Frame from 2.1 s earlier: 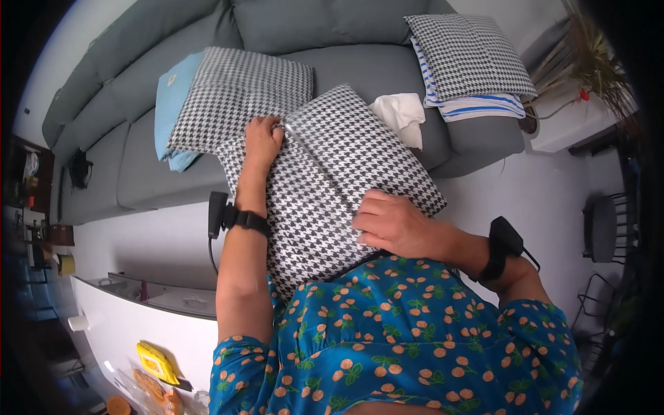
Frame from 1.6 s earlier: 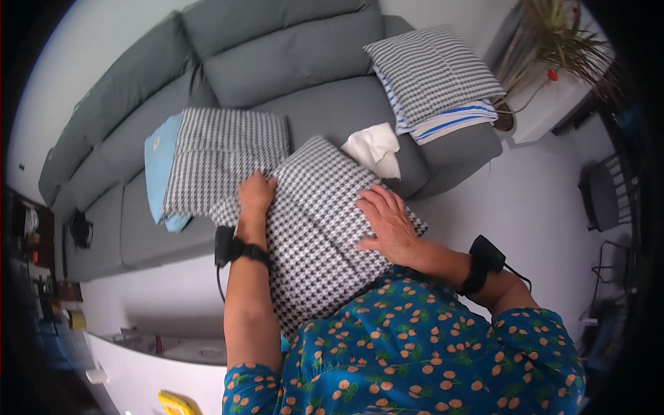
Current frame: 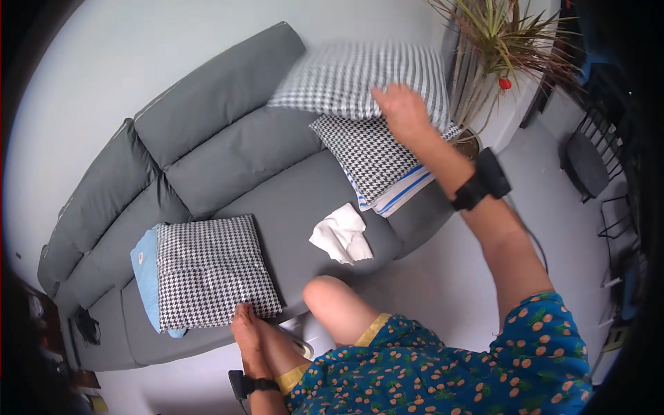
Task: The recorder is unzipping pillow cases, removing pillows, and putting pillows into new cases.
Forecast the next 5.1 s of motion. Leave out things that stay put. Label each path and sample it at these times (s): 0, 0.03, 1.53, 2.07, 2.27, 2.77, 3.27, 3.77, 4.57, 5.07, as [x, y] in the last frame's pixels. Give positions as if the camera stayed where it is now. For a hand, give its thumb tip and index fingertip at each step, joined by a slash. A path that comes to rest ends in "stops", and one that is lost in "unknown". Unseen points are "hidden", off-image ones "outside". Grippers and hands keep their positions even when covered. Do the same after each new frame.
houndstooth pillow: [368, 81] [372, 96] [380, 115] stops
houndstooth pillow: [215, 272] [215, 272] [215, 272] [235, 265] [233, 288] [293, 328] stops
left hand: [248, 309]/[247, 307] [248, 309]/[248, 307] [194, 309]/[175, 309] [210, 296]/[212, 294] [204, 324]/[212, 310] [249, 386]/[244, 382] [315, 340]/[318, 328] [303, 325]/[302, 308] [306, 320]/[307, 306] [312, 301]/[311, 302]
right hand: [391, 104]/[381, 94] [386, 115]/[380, 106] [324, 330]/[318, 326] [308, 322]/[302, 316] [319, 286]/[319, 270] [332, 307]/[328, 269] [332, 299]/[333, 290] [332, 299]/[331, 297] [323, 286]/[324, 286] [326, 291]/[326, 288]

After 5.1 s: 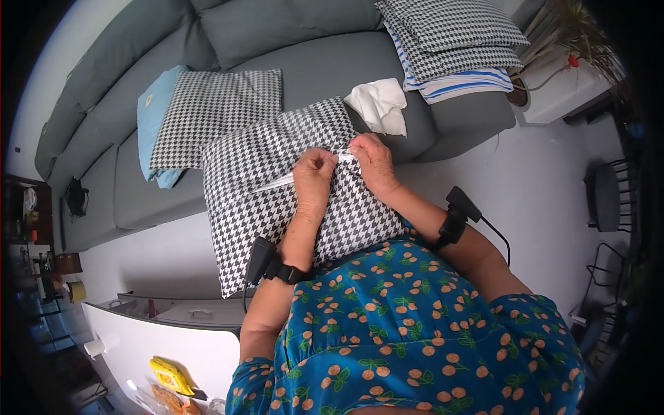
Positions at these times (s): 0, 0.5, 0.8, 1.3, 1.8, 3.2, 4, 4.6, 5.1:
right hand: [352, 149]/[352, 147] [350, 153]/[354, 149] [350, 154]/[354, 149] [350, 159]/[352, 153] [345, 158]/[343, 154] [338, 145]/[338, 140] [348, 158]/[348, 154] stops

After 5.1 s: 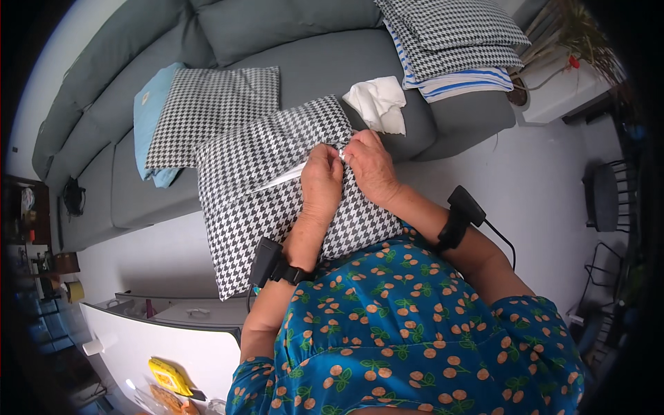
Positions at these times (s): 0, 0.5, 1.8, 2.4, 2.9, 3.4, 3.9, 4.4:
houndstooth pillow: [289, 188] [289, 187] [291, 187] [287, 192] [270, 201] [291, 186] stops
white cloth: [378, 103] [378, 103] [378, 103] [379, 100] [300, 137] [198, 249] [186, 340] [196, 349]
left hand: [336, 160]/[335, 158] [332, 161]/[329, 156] [315, 166]/[315, 160] [321, 170]/[319, 162] [273, 162]/[253, 139] [174, 275]/[170, 268] [181, 369]/[181, 365] [211, 273]/[211, 266]
right hand: [349, 155]/[351, 155] [349, 157]/[352, 157] [347, 150]/[350, 140] [386, 132]/[378, 121] [310, 194]/[294, 186] [330, 181]/[312, 161] [330, 177]/[318, 158] [350, 157]/[336, 143]

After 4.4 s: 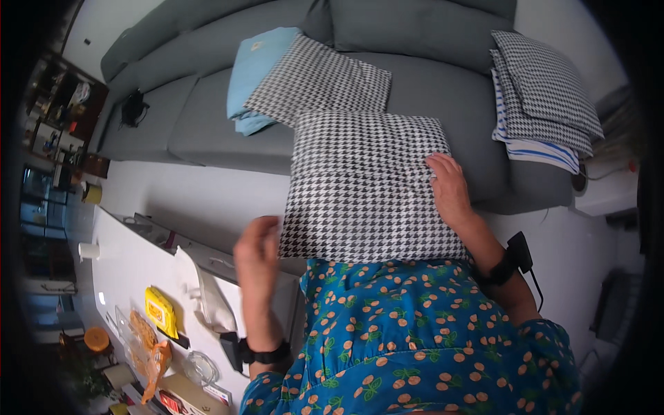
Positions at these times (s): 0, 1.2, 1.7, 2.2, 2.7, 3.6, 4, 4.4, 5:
houndstooth pillow: [370, 187] [373, 181] [370, 182] [374, 183] [375, 182] [374, 183] [390, 190] stops
left hand: [269, 232]/[272, 225] [403, 174]/[403, 171] [398, 170]/[401, 169] [401, 170]/[404, 169] [367, 166]/[374, 163] [300, 177]/[307, 171] [309, 181]/[313, 178] [306, 189]/[306, 188] [355, 164]/[361, 155]
right hand: [434, 180]/[428, 163] [428, 171]/[432, 170] [425, 172]/[430, 173] [429, 172]/[432, 172] [429, 172]/[432, 171] [440, 165]/[443, 165] [469, 162]/[472, 162] [455, 166]/[457, 166] [395, 203]/[394, 178]

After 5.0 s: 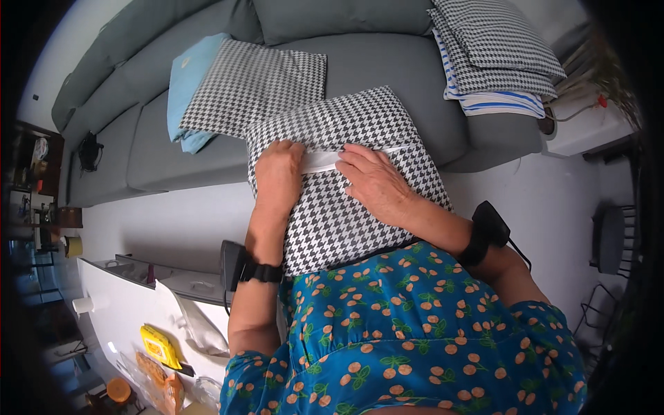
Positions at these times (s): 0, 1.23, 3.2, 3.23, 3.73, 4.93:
houndstooth pillow: [342, 178] [332, 185] [334, 169] [333, 168] [340, 173] [334, 182]
left hand: [299, 159]/[303, 149] [268, 122]/[268, 113] [352, 192]/[353, 191] [352, 191]/[354, 191] [346, 183]/[346, 185] [345, 182]/[342, 183]
right hand: [349, 189]/[341, 164] [376, 166]/[396, 166] unknown

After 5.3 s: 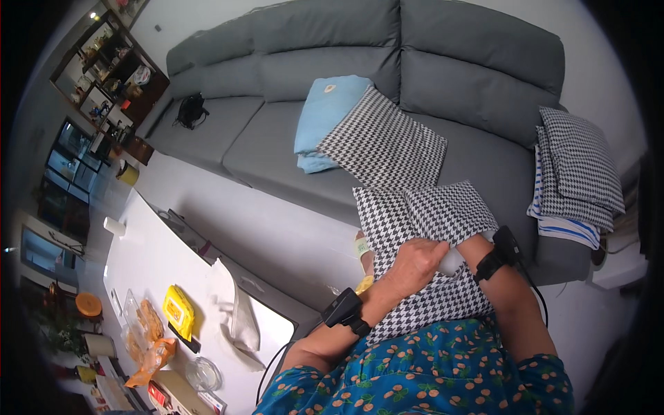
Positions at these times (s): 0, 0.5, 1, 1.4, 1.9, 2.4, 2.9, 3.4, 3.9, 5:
houndstooth pillow: [425, 255] [431, 257] [434, 263] [442, 246] [448, 234] [433, 249] [428, 236] [429, 244] [429, 248] [429, 253]
left hand: [436, 256]/[437, 256] [428, 260]/[431, 240] [398, 303]/[376, 266] [351, 236]/[372, 222] [407, 219]/[398, 222] [406, 243]/[400, 229] [425, 261]/[429, 244] [415, 260]/[423, 245] [418, 257]/[423, 245] [420, 251]/[422, 242]
right hand: [425, 207]/[431, 200] [436, 207]/[441, 201] [463, 268]/[464, 248] [469, 228]/[471, 237] [428, 251]/[422, 255] [426, 270]/[422, 266] [416, 215]/[419, 187] [415, 216]/[411, 198] [429, 204]/[419, 201] [409, 275]/[397, 253]

